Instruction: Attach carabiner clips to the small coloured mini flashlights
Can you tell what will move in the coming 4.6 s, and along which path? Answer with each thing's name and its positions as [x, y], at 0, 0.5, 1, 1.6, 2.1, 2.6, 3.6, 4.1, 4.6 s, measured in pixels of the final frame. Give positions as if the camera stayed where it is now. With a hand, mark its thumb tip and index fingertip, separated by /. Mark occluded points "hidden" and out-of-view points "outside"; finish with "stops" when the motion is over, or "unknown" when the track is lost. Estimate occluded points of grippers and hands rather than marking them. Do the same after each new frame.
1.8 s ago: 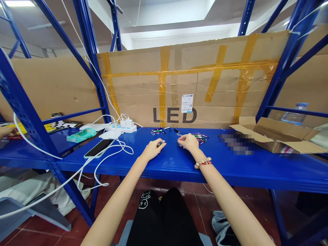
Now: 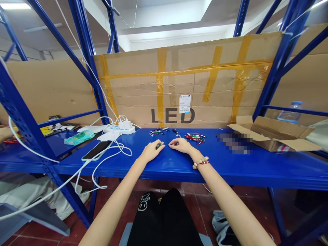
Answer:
left hand: [164, 145]/[163, 147] [164, 145]/[163, 146] [164, 145]/[164, 147] [163, 144]/[164, 147] [164, 145]/[163, 146] [163, 144]/[164, 146] [165, 148]/[168, 148] [165, 146]/[169, 143] [164, 144]/[167, 143]

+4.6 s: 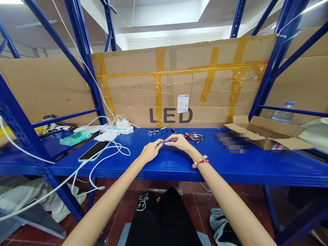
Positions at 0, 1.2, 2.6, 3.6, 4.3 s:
right hand: [165, 143]/[164, 141] [165, 145]/[166, 145] [164, 146]/[165, 144] [164, 146]/[167, 149] [164, 142]/[164, 143]

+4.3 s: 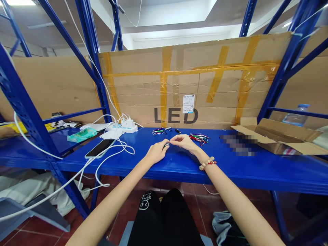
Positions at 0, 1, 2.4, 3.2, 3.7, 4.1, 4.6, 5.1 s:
right hand: [170, 142]/[170, 143] [170, 149]/[172, 148] [169, 146]/[169, 144] stops

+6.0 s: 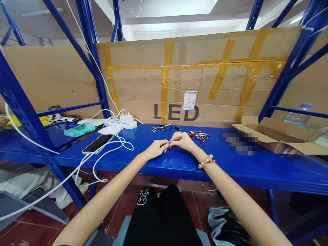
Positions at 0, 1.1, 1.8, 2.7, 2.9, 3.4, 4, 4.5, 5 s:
left hand: [170, 144]/[170, 149] [168, 141]/[170, 142] [167, 141]/[170, 142] [169, 146]/[170, 148] [169, 146]/[171, 148] [170, 146]/[171, 145] [169, 145]/[170, 144] stops
right hand: [169, 145]/[170, 143] [168, 140]/[169, 141] [167, 141]/[168, 141] [169, 146]/[171, 146] [169, 146]/[171, 146] [168, 147]/[170, 150] [168, 140]/[170, 145] [168, 141]/[171, 145] [168, 141]/[169, 141]

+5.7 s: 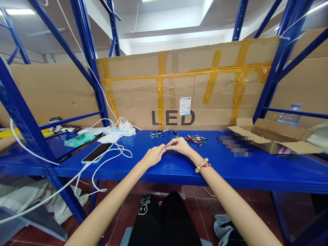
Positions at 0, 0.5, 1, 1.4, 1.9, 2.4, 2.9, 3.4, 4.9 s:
right hand: [165, 148]/[166, 147] [166, 151]/[167, 149] [165, 149]/[168, 150] [165, 149]/[169, 153] [166, 146]/[168, 151] [166, 145]/[168, 149] [165, 148]/[170, 152] [165, 148]/[170, 153] [166, 147]/[167, 148]

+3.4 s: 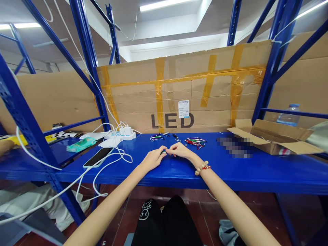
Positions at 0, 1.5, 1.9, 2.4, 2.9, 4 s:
right hand: [165, 151]/[170, 156] [165, 150]/[166, 151] stops

